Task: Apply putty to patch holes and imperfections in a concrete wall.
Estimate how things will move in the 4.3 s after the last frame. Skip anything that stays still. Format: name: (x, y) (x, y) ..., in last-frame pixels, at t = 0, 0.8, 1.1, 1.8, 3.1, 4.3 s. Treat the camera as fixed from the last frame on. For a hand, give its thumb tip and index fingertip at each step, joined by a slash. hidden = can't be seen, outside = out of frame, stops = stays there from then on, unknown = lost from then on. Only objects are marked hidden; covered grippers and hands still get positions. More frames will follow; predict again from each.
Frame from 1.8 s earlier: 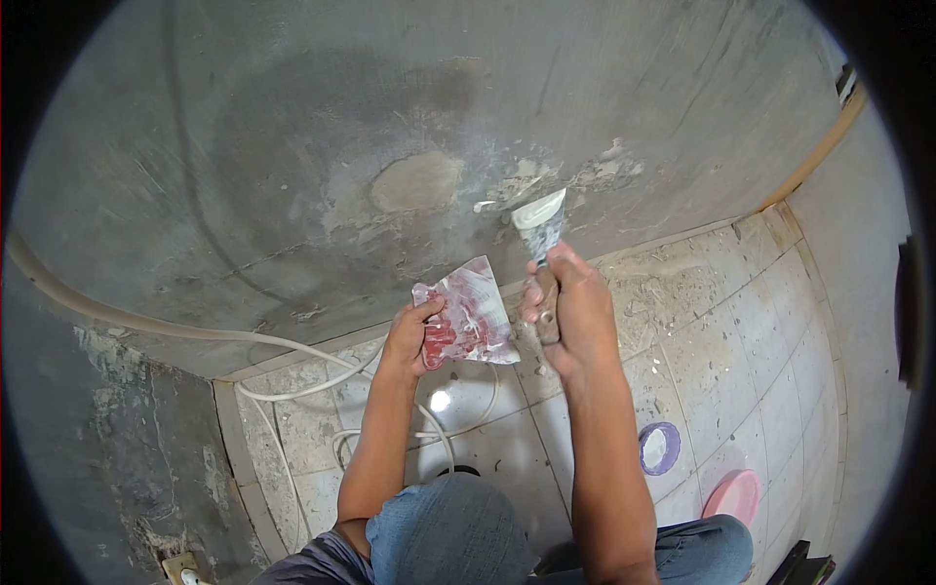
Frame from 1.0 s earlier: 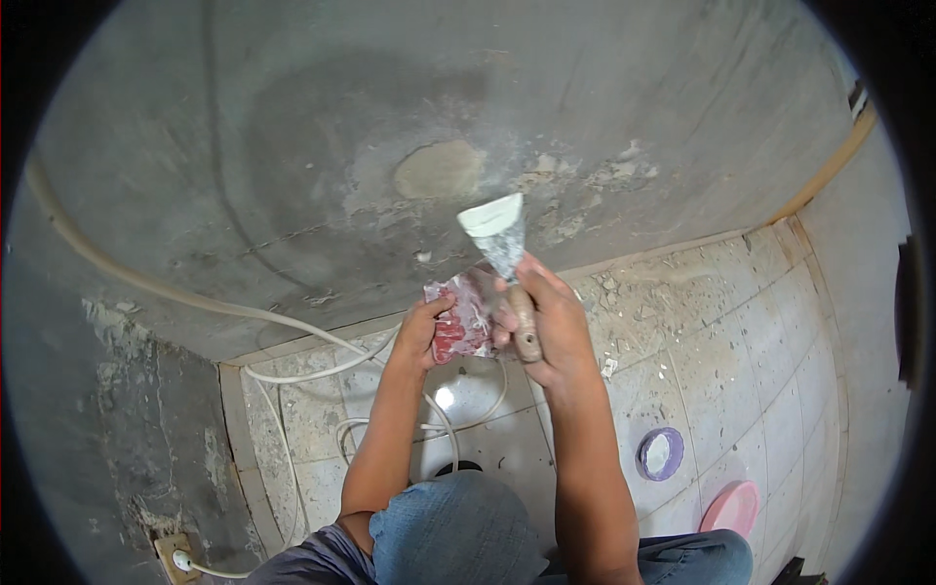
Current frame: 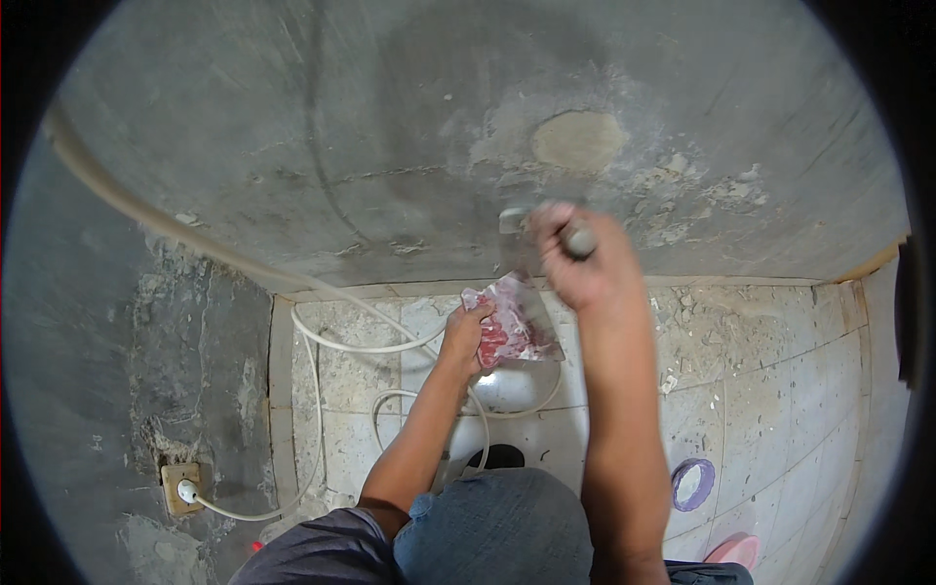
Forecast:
metal putty knife with wooden handle: (538, 224) (526, 289) (554, 270) (516, 264) (498, 313) (629, 292)
wide red putty-smeared scraper: (507, 323) (472, 334) (472, 330) (467, 331) (425, 351) (452, 348)
left hand: (491, 306)/(495, 302) (449, 322)/(456, 317) (449, 317)/(454, 313) (447, 316)/(451, 312) (400, 338)/(405, 332) (427, 333)/(434, 327)
right hand: (562, 209)/(560, 205) (534, 285)/(527, 280) (568, 265)/(554, 253) (527, 260)/(518, 257) (507, 307)/(498, 308) (635, 287)/(623, 284)

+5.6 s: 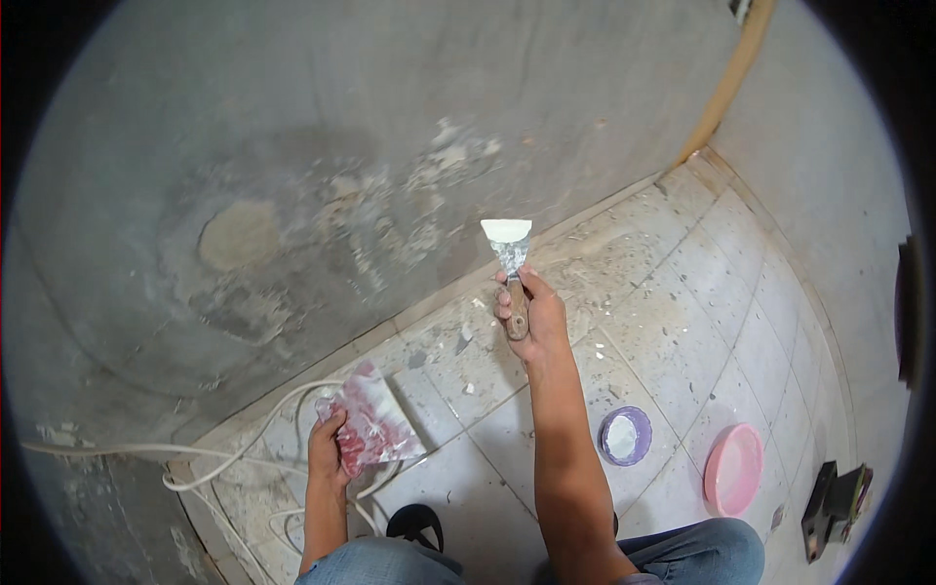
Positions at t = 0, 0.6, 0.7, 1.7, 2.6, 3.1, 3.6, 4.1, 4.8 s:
metal putty knife with wooden handle: (512, 273) (604, 181) (615, 171) (620, 147) (629, 170) (597, 124) (627, 132) (570, 152) (577, 165)
wide red putty-smeared scraper: (369, 421) (378, 428) (384, 427) (398, 427) (400, 430) (394, 426) (394, 429) (392, 430) (383, 436)
left hand: (342, 411)/(347, 407) (354, 414)/(360, 408) (361, 415)/(367, 409) (374, 413)/(381, 410) (377, 416)/(385, 412) (371, 417)/(380, 413) (370, 417)/(380, 414) (368, 418)/(377, 412) (359, 423)/(367, 417)
right hand: (523, 269)/(512, 265) (609, 181)/(601, 177) (619, 170)/(613, 168) (622, 150)/(614, 150) (637, 168)/(628, 164) (588, 130)/(576, 128) (625, 143)/(625, 134) (586, 164)/(582, 153) (586, 172)/(578, 166)

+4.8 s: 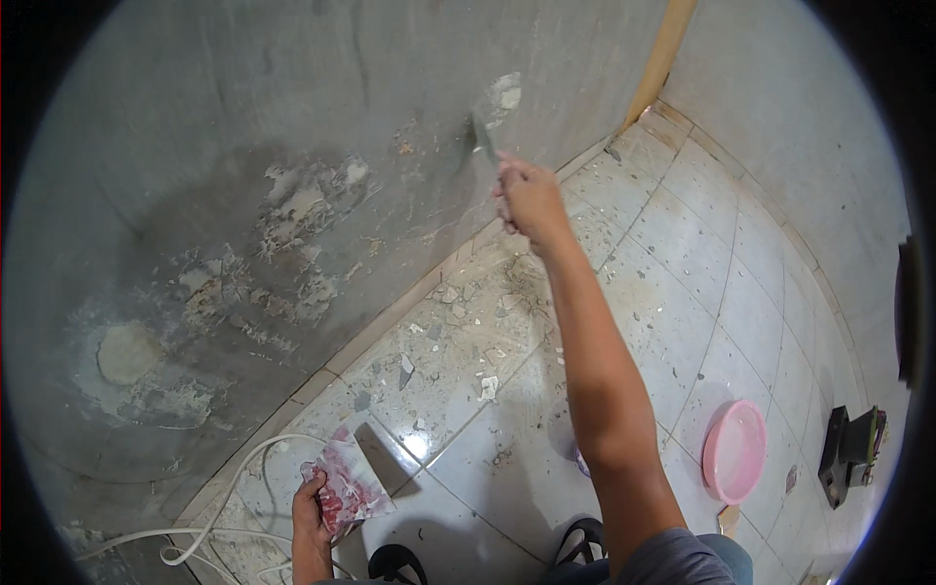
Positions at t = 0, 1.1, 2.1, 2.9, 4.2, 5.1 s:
metal putty knife with wooden handle: (493, 156) (480, 333) (583, 308) (556, 305) (563, 132) (532, 65)
wide red putty-smeared scraper: (345, 484) (406, 390) (416, 234) (464, 261) (442, 345) (452, 341)
left hand: (319, 476)/(327, 468) (373, 374)/(384, 367) (374, 209)/(381, 208) (455, 275)/(463, 249) (429, 337)/(429, 342) (440, 327)/(443, 330)
right hand: (505, 163)/(496, 157) (510, 355)/(486, 352) (608, 281)/(579, 279) (569, 285)/(541, 283) (573, 128)/(562, 133) (530, 55)/(524, 66)

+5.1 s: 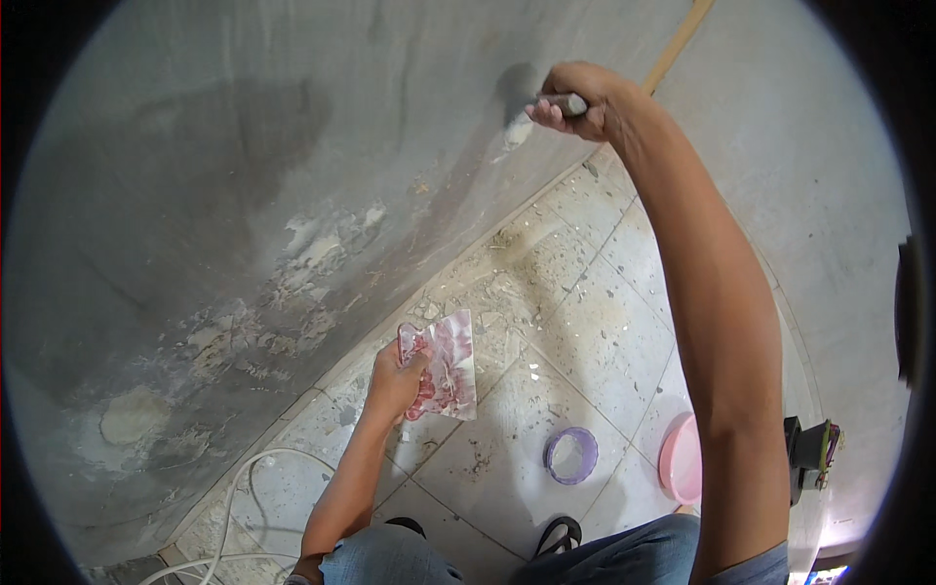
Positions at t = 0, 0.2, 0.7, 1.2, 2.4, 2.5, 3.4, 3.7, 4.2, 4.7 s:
metal putty knife with wooden handle: (544, 104) (551, 83) (557, 160) (525, 166) (547, 156) (539, 160) (524, 191) (493, 207) (455, 338) (493, 275)
wide red putty-smeared scraper: (439, 366) (439, 372) (426, 381) (428, 385) (427, 387) (428, 388) (428, 392) (421, 393) (391, 383) (388, 392)
left hand: (427, 352)/(430, 354) (428, 357)/(431, 358) (413, 363)/(414, 366) (416, 365)/(417, 367) (416, 369)/(414, 371) (417, 369)/(415, 371) (415, 373)/(414, 374) (410, 374)/(409, 374) (374, 369)/(375, 362) (368, 377)/(369, 370)
right hand: (543, 93)/(536, 103) (568, 78)/(557, 91) (562, 152)/(557, 164) (533, 164)/(523, 162) (553, 150)/(540, 145) (545, 154)/(533, 147) (530, 185)/(520, 181) (501, 201)/(490, 194) (469, 331)/(448, 314) (500, 272)/(490, 269)

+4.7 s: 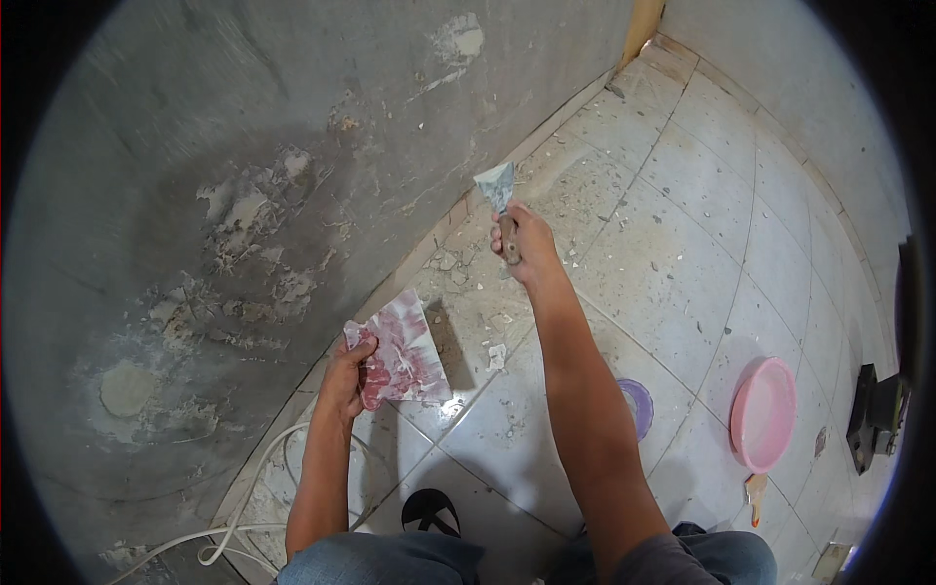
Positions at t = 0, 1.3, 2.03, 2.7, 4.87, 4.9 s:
metal putty knife with wooden handle: (502, 209) (477, 169) (476, 176) (432, 217) (447, 141) (439, 145)
right hand: (508, 205)/(497, 203) (478, 187)/(478, 173) (473, 191)/(470, 182) (438, 228)/(434, 223) (456, 157)/(452, 151) (441, 167)/(438, 162)

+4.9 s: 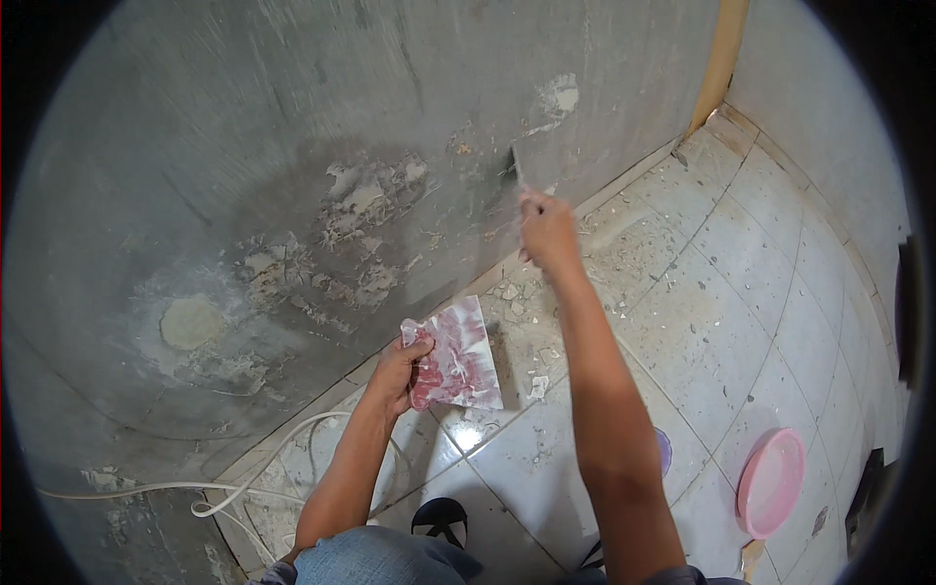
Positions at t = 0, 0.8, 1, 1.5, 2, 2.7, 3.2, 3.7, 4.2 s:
metal putty knife with wooden handle: (521, 184) (580, 348) (578, 369) (701, 422) (663, 480) (644, 469) (632, 466) (624, 459) (611, 456)
wide red putty-smeared scraper: (453, 357) (520, 350) (516, 357) (522, 353) (546, 409) (552, 416) (578, 466) (563, 460) (559, 447)
small purple putty tub: (663, 450) (663, 450) (663, 450) (663, 450) (663, 450) (631, 449) (622, 439) (617, 445) (607, 447)
left hand: (430, 341)/(432, 337) (503, 324)/(512, 322) (502, 326)/(511, 324) (509, 329)/(515, 323) (540, 385)/(543, 382) (547, 393)/(548, 391) (576, 444)/(581, 442) (558, 435)/(566, 433) (553, 424)/(563, 420)
right hand: (520, 204)/(516, 199) (606, 372)/(581, 341) (614, 383)/(577, 362) (708, 429)/(694, 416) (668, 483)/(665, 474) (650, 473)/(647, 467) (637, 469)/(633, 463) (631, 465)/(628, 461) (619, 462)/(615, 455)

